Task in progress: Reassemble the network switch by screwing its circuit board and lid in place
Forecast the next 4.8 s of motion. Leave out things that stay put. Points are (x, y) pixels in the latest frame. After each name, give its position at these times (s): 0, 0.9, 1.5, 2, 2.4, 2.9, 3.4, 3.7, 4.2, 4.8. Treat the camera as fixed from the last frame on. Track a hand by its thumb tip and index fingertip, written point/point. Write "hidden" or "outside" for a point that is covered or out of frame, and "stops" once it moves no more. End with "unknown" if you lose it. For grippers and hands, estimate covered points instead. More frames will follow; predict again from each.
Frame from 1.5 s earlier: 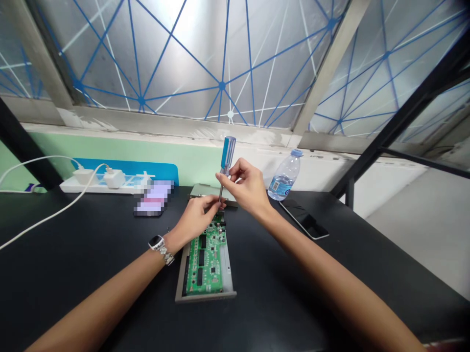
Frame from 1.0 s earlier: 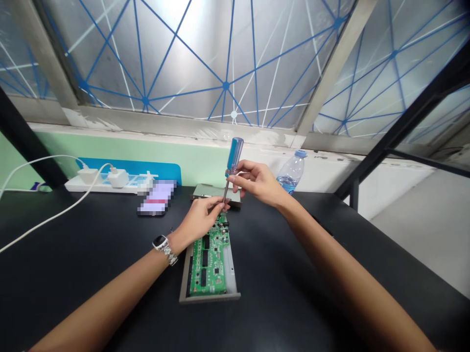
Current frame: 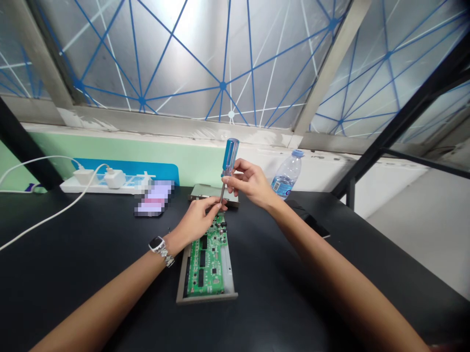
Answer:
blue-handled screwdriver: (227, 172) (227, 171) (217, 174) (206, 185) (211, 179) (235, 165) (235, 166) (236, 165) stops
left hand: (222, 203)/(228, 207) (222, 204)/(229, 203) (198, 214)/(200, 215) (186, 216)/(188, 220) (192, 215)/(193, 216) (196, 215)/(196, 211) (198, 213)/(197, 213) stops
right hand: (223, 181)/(233, 174) (222, 179)/(234, 174) (212, 180)/(218, 177) (200, 189)/(207, 186) (207, 182)/(215, 183) (234, 160)/(239, 164) (234, 160)/(239, 164) (235, 160)/(241, 164) stops

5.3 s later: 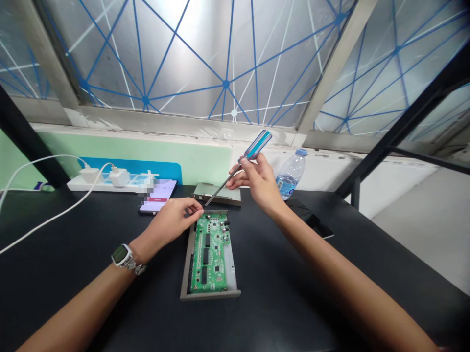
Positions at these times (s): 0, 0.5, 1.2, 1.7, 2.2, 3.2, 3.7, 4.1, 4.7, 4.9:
blue-handled screwdriver: (242, 162) (240, 163) (240, 163) (241, 162) (238, 162) (229, 170) (220, 173) (217, 173) (213, 172) (213, 172)
switch base with green circuit board: (210, 254) (210, 254) (210, 254) (210, 254) (210, 254) (228, 259) stops
left hand: (202, 211)/(202, 213) (201, 212)/(202, 213) (202, 213)/(202, 214) (201, 214)/(202, 216) (202, 215)/(203, 215) (207, 220)/(218, 211) (212, 213)/(216, 212) (211, 213)/(216, 213) (217, 204)/(217, 202) (218, 203)/(218, 203)
right hand: (240, 158)/(246, 161) (236, 160)/(243, 163) (238, 159)/(245, 162) (237, 160)/(244, 163) (233, 163)/(239, 165) (221, 175)/(221, 175) (214, 180)/(214, 180) (211, 181)/(214, 182) (207, 182)/(214, 184) (207, 183)/(214, 183)

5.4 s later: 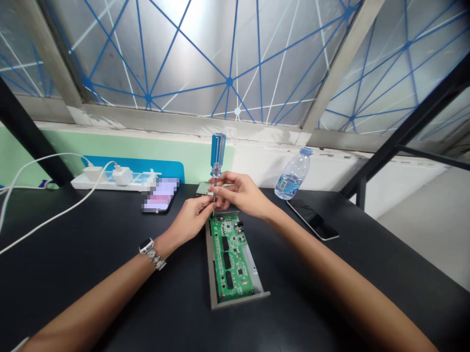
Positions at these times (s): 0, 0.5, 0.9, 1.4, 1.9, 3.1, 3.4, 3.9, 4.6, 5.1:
left hand: (218, 203)/(221, 210) (222, 206)/(220, 200) (222, 204)/(218, 206) (220, 204)/(225, 207) (224, 204)/(217, 204) (223, 206)/(220, 208) (222, 205)/(226, 205) (220, 205)/(227, 203) (219, 205)/(226, 202) (218, 203)/(216, 205)
right hand: (212, 190)/(211, 186) (212, 191)/(214, 192) (210, 189)/(221, 193) (214, 190)/(208, 184) (212, 188)/(220, 189) (211, 190)/(221, 194) (210, 190)/(213, 187) (212, 186)/(215, 189) (218, 177)/(222, 174) (213, 176)/(222, 173)

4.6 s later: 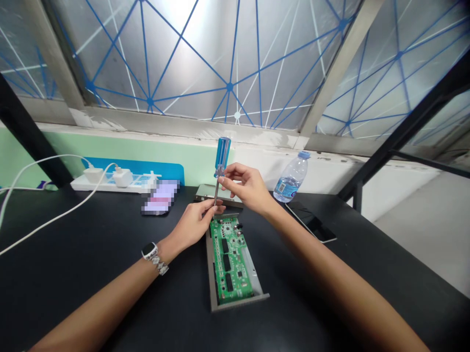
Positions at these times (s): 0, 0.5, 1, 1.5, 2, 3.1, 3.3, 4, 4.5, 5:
blue-handled screwdriver: (220, 174) (217, 173) (220, 174) (219, 174) (220, 174) (221, 175) (224, 172) (273, 235) (270, 251) (271, 250)
switch base with green circuit board: (231, 260) (231, 260) (231, 260) (232, 260) (231, 259) (232, 260) (232, 260) (223, 256) (223, 255) (217, 243)
left hand: (219, 207)/(226, 204) (218, 206)/(216, 207) (218, 207)/(218, 208) (212, 228)/(217, 201) (213, 232)/(215, 206) (213, 233)/(216, 207) (212, 233)/(217, 206) (211, 220)/(199, 213) (207, 231)/(197, 237) (204, 220)/(200, 223)
right hand: (219, 180)/(222, 177) (214, 179)/(223, 175) (218, 182)/(223, 177) (216, 181)/(224, 177) (217, 178)/(226, 178) (217, 179)/(225, 179) (220, 178)/(228, 175) (260, 222)/(270, 224) (254, 233)/(266, 232) (224, 202)/(227, 198)

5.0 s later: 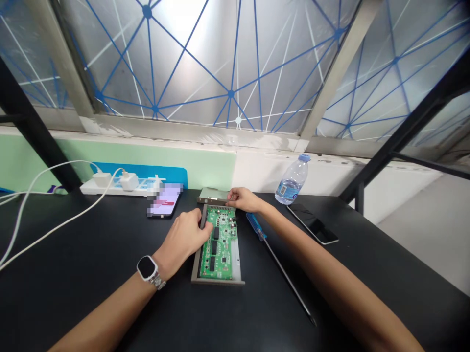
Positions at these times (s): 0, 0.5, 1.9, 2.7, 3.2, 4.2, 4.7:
switch base with green circuit board: (219, 244) (224, 230) (213, 225) (245, 198) (220, 209) (213, 215) (213, 214)
gray metal switch lid: (217, 197) (253, 178) (232, 219) (229, 203) (221, 217) (216, 231) (222, 231)
left hand: (206, 222)/(202, 226) (215, 209)/(212, 205) (217, 207)/(212, 199) (183, 225)/(178, 224) unknown
right hand: (226, 204)/(228, 201) (271, 186)/(271, 183) (248, 214)/(248, 227) (248, 229)/(247, 202) (250, 236)/(235, 216) (236, 235)/(219, 223) (251, 231)/(260, 233)

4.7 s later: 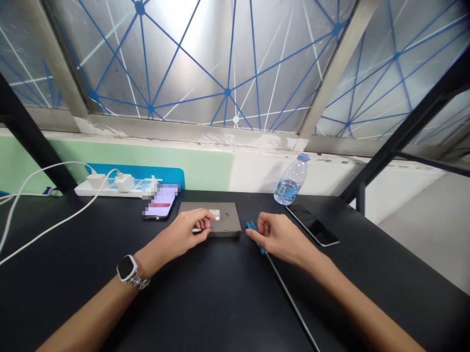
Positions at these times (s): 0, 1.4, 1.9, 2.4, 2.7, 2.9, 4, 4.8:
blue-handled screwdriver: (271, 262) (274, 207) (275, 207) (281, 195) (269, 183) (257, 183) (240, 184) (241, 185)
left hand: (207, 230)/(215, 223) (210, 231)/(219, 221) (209, 231)/(220, 221) (217, 228)/(225, 220) (227, 228)/(229, 225) (229, 225)/(230, 226) (233, 222)/(230, 216) (233, 218)/(237, 222)
right hand: (250, 233)/(259, 235) (277, 202)/(275, 204) (275, 202)/(275, 203) (271, 191)/(272, 192) (256, 179)/(257, 180) (242, 178)/(247, 179) (227, 202)/(232, 203) (230, 203)/(220, 200)

